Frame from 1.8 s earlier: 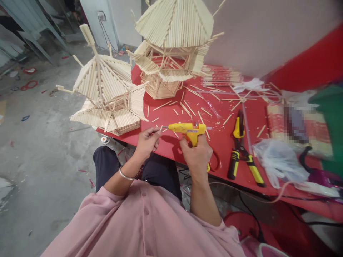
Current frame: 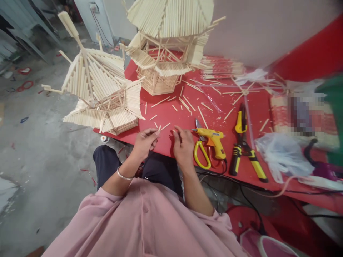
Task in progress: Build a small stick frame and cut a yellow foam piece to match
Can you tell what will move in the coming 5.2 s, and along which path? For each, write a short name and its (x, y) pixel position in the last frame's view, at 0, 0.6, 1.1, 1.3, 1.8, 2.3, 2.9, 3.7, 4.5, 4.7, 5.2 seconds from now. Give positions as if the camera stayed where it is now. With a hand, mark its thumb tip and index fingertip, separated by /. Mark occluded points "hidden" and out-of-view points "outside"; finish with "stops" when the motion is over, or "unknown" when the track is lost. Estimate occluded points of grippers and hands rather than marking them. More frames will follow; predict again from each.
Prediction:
short wooden stick: (172, 132) (166, 129) stops
right hand: (193, 134)/(189, 131) (185, 132)/(184, 131) (184, 132)/(182, 131) (184, 132)/(182, 131) (184, 132)/(183, 131) (184, 132)/(183, 131) (183, 133)/(183, 131) (183, 133)/(183, 132) (185, 134)/(184, 133) (184, 133)/(184, 133) (183, 132)/(181, 131)

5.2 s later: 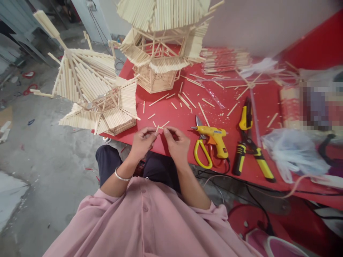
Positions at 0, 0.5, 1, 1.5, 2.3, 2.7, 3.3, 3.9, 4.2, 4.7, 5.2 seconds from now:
yellow hot glue gun: (213, 135) (213, 135) (213, 135) (213, 135) (213, 135) (213, 135) (213, 135) (215, 132) (199, 129) (197, 129) (196, 130)
short wooden stick: (157, 129) (159, 115) (159, 114) (160, 114) (159, 115) stops
short wooden stick: (161, 128) (163, 117) (163, 115) (163, 116) stops
short wooden stick: (154, 124) (154, 124) (154, 124) (154, 124) (154, 124) (154, 124) (152, 124) (160, 130) (155, 133) stops
left hand: (178, 133)/(175, 135) (176, 119)/(178, 122) (175, 118)/(175, 121) (176, 119)/(176, 121) (176, 119)/(178, 120) (167, 121)/(171, 120) (169, 126)/(169, 127) (181, 132)/(179, 132) (176, 134)/(174, 134) stops
right hand: (182, 131)/(180, 130) (182, 119)/(181, 120) (183, 120)/(182, 121) (183, 121)/(184, 123) (183, 120)/(184, 122) (184, 134)/(182, 132) (237, 152)/(243, 144) (217, 149)/(233, 137) (209, 139)/(221, 132) (210, 141)/(218, 135) (208, 140)/(217, 135)

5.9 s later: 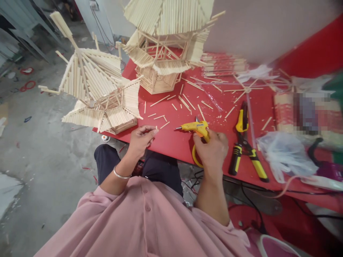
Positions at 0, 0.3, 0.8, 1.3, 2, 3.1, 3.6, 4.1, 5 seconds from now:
short wooden stick: (156, 128) (160, 127) (160, 126) (158, 121) (158, 121) (158, 120) (158, 120) (157, 120) (153, 127)
left hand: (176, 132)/(172, 132) (179, 131)/(174, 131) (179, 129)/(175, 131) (168, 123)/(172, 119) (169, 125)/(173, 119) (169, 125)/(173, 120) (169, 125)/(173, 120) (169, 125)/(172, 119) (160, 132)/(163, 128)
right hand: (213, 136)/(223, 131) (210, 136)/(219, 132) (179, 133)/(177, 131) (176, 127)/(176, 129) (176, 126)/(177, 128) (175, 125)/(176, 129) (175, 125)/(176, 129) (176, 125)/(176, 128) (176, 135)/(174, 129)

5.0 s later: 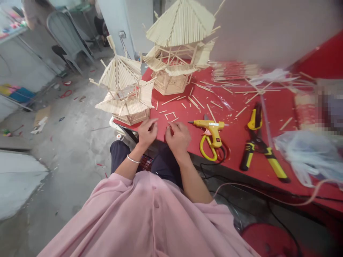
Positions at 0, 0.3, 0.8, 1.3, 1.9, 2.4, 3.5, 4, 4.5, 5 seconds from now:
small stick pagoda model: (124, 91) (120, 86) (116, 86) (111, 75) (110, 75) (110, 75) (121, 90) (130, 91) stops
left hand: (171, 125)/(174, 122) (146, 122)/(145, 122) (139, 113)/(143, 114) (134, 95)/(139, 99) (134, 95)/(139, 99) (135, 95)/(140, 99) (146, 116)/(148, 119) (154, 130)/(156, 129) (190, 126)/(187, 125) (187, 126)/(187, 129)
right hand: (185, 129)/(184, 124) (183, 129)/(181, 124) (182, 129)/(179, 125) (182, 130)/(179, 126) (182, 130)/(178, 126) (182, 130)/(178, 126) (182, 130)/(178, 126) (185, 132)/(182, 128) (234, 136)/(239, 129) (232, 134)/(238, 136)

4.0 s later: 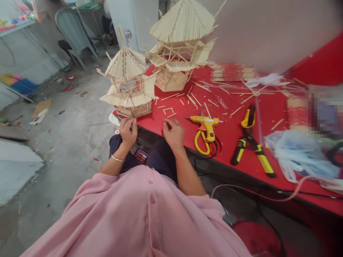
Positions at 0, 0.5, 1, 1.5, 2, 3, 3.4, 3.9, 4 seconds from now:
yellow hot glue gun: (206, 124) (206, 123) (210, 126) (205, 118) (200, 117) (201, 121) (203, 123) (201, 119) (200, 118)
left hand: (153, 122)/(154, 122) (188, 121)/(185, 121) (185, 121)/(185, 124) (184, 123)/(184, 126) (185, 124)/(184, 128) (176, 117)/(180, 110) stops
right hand: (183, 126)/(180, 123) (228, 132)/(234, 126) (227, 131)/(233, 133) (210, 124)/(224, 125) (208, 124)/(224, 120) (209, 128)/(219, 127) (209, 130)/(218, 132) (211, 132)/(215, 130) (209, 132)/(213, 129)

